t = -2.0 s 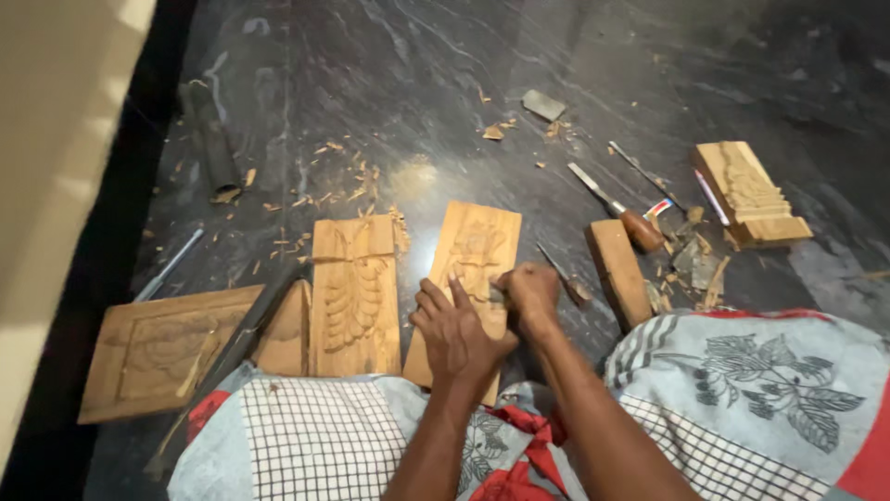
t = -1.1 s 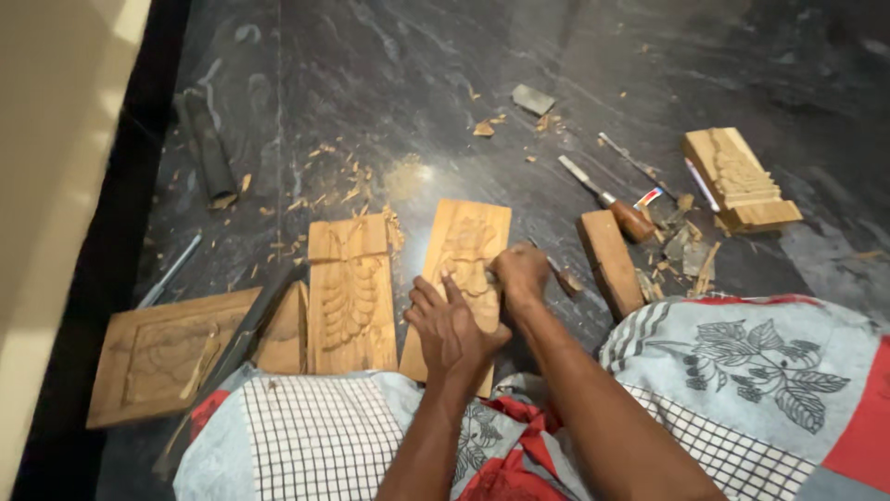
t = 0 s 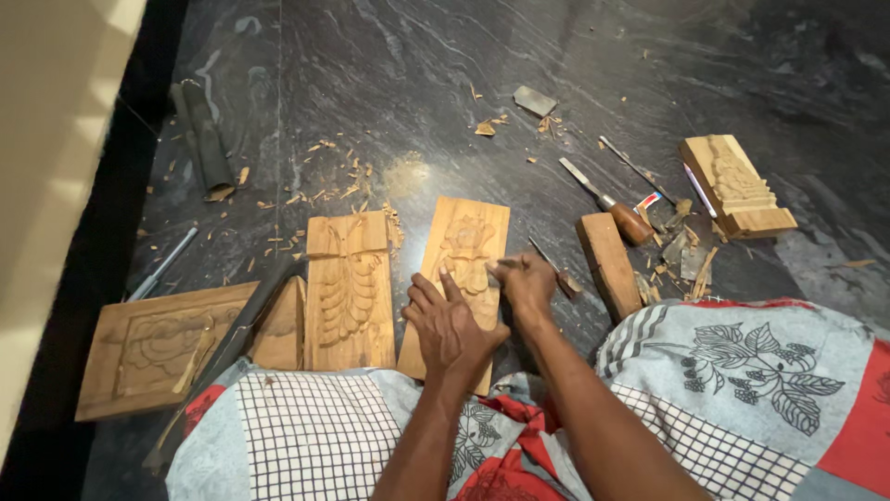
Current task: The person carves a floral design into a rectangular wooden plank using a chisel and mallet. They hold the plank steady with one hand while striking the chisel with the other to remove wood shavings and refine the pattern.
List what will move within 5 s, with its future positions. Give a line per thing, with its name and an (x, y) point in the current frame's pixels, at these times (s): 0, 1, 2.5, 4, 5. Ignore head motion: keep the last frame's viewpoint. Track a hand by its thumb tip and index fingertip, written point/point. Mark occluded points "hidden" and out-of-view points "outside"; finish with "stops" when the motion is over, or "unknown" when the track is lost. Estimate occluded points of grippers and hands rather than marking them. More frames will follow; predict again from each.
small folded piece of sandpaper: (502, 266) (494, 281) (537, 257) (486, 270) (472, 272)
left hand: (506, 328)/(438, 269) (491, 320)/(437, 267) (509, 338)/(432, 276) (528, 358)/(434, 295) (539, 361)/(434, 300)
right hand: (496, 265)/(504, 262) (488, 272)/(493, 278) (525, 253)/(535, 260) (484, 279)/(487, 269) (476, 276)/(473, 263)

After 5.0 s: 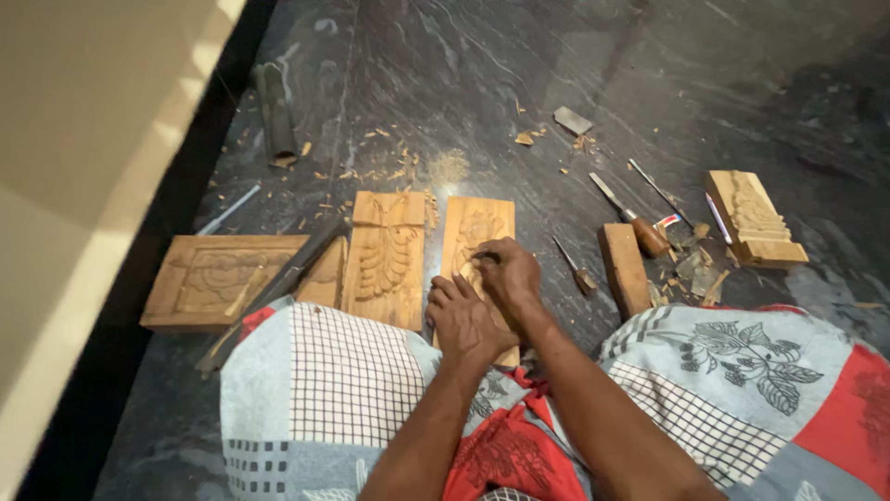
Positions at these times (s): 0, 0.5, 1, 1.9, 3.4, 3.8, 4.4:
wooden plank with floral carving: (478, 276) (488, 273) (506, 281) (532, 263) (514, 285) stops
small folded piece of sandpaper: (484, 259) (527, 293) (567, 269) (573, 240) (530, 266) stops
left hand: (531, 338)/(448, 273) (505, 302)/(439, 275) (504, 289)/(488, 308) (484, 276)/(510, 203) (513, 337)/(478, 256) stops
right hand: (486, 263)/(486, 251) (521, 291)/(524, 296) (550, 270)/(552, 278) (561, 240)/(565, 240) (520, 269)/(531, 273) (520, 263)/(527, 268) (519, 262)/(526, 263)

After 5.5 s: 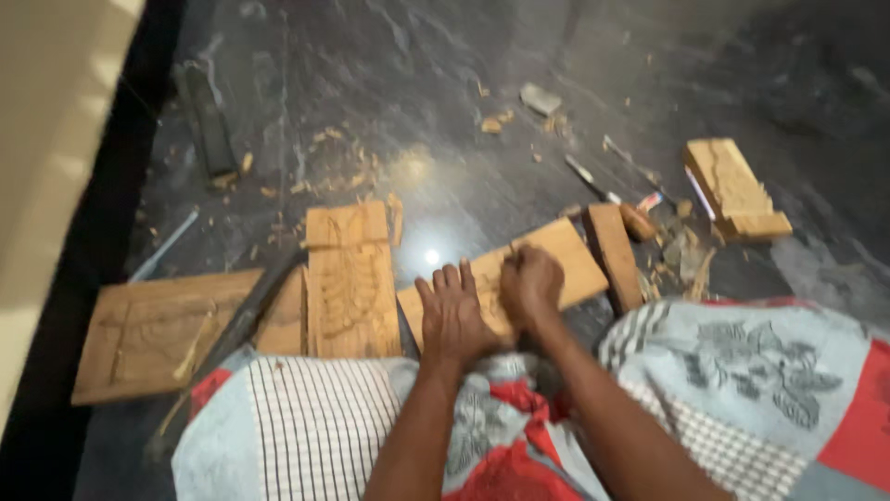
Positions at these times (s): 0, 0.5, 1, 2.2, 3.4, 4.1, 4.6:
left hand: (509, 345)/(455, 265) (507, 333)/(450, 259) (518, 337)/(456, 256) (519, 326)/(464, 256) (519, 328)/(463, 260) (517, 327)/(462, 261) (520, 339)/(465, 263)
right hand: (503, 262)/(511, 269) (516, 245)/(519, 247) (510, 259)/(515, 261) (501, 258)/(511, 262) (503, 263)/(512, 268) (498, 261)/(513, 268) (504, 257)/(514, 256)

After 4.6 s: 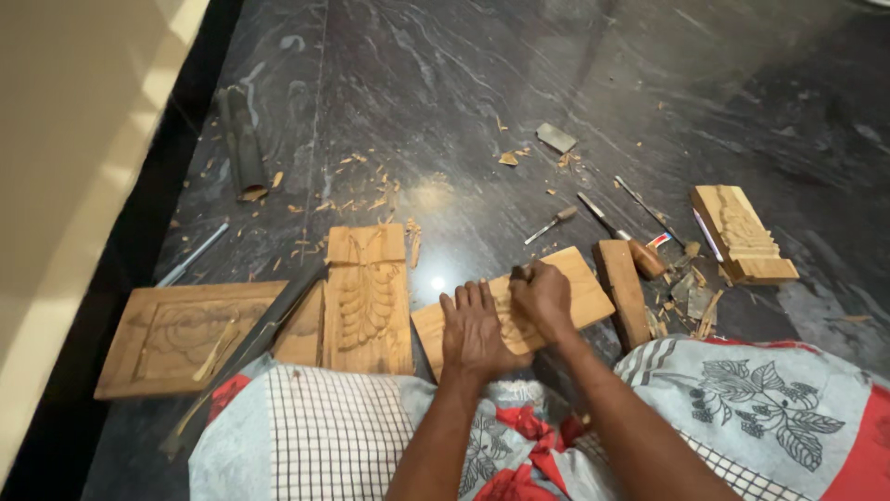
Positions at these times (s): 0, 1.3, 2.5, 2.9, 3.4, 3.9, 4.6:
small folded piece of sandpaper: (520, 274) (537, 272) (548, 268) (530, 277) (526, 273) (523, 268) (538, 277)
right hand: (517, 276)/(527, 275) (529, 275)/(530, 280) (542, 270)/(552, 282) (522, 281)/(536, 286) (515, 276)/(531, 280) (520, 280)/(533, 283) (535, 274)/(537, 273)

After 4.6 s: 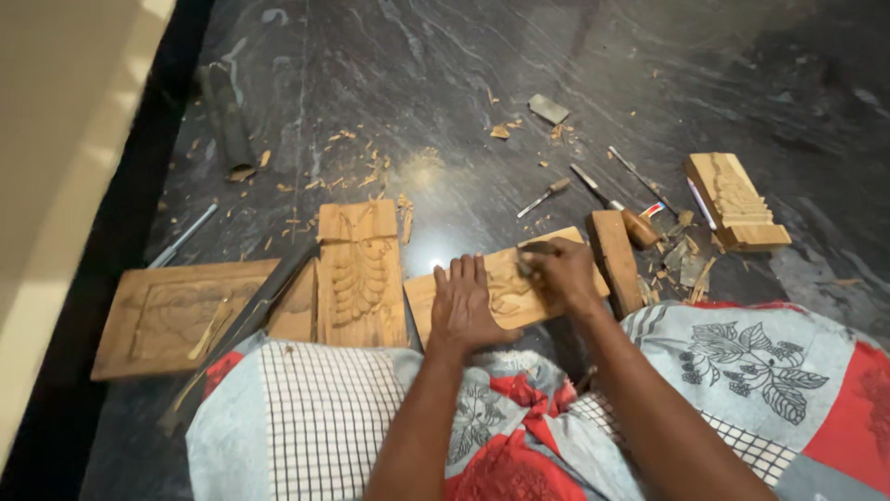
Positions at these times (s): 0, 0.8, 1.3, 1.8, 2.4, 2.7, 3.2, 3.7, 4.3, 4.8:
small folded piece of sandpaper: (530, 257) (568, 260) (548, 275) (511, 274) (501, 267) (501, 270) (503, 270) (507, 272) (508, 273) (505, 286)
left hand: (515, 335)/(474, 256) (474, 288)/(500, 245) (465, 259)/(439, 223) (476, 258)/(450, 226) stops
right hand: (527, 255)/(528, 254) (563, 257)/(564, 255) (539, 280)/(536, 276) (505, 281)/(513, 285) (500, 271)/(513, 277) (502, 271)/(515, 282) (501, 271)/(511, 278) (503, 278)/(502, 278) (503, 277)/(511, 280) (499, 283)/(506, 287)

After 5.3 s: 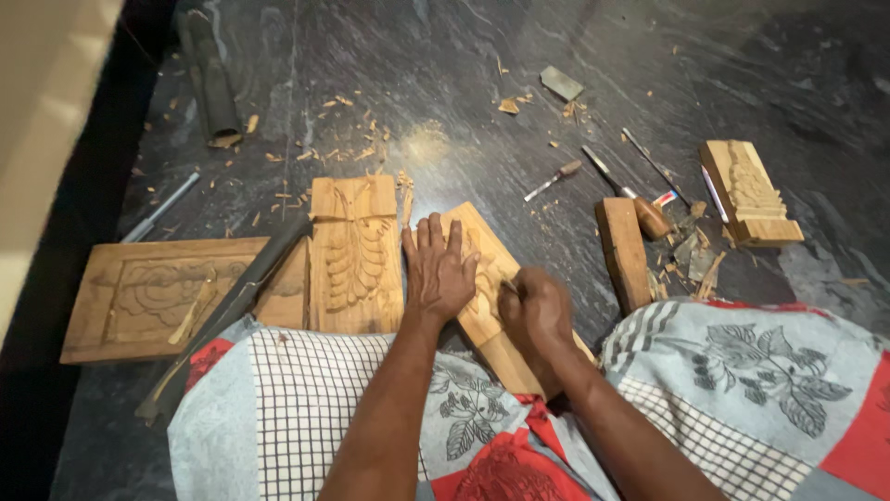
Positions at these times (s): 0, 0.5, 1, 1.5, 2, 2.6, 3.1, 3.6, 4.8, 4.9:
small folded piece of sandpaper: (509, 285) (509, 284) (547, 260) (510, 270) (507, 275) (508, 271) (511, 272) (508, 273) (558, 246) (541, 250)
right hand: (506, 276)/(512, 281) (501, 281)/(515, 287) (532, 260)/(540, 270) (499, 271)/(509, 279) (496, 265)/(510, 276) (500, 262)/(509, 280) (499, 267)/(505, 271) (499, 274)/(504, 275) (545, 244)/(564, 255) (536, 246)/(546, 256)

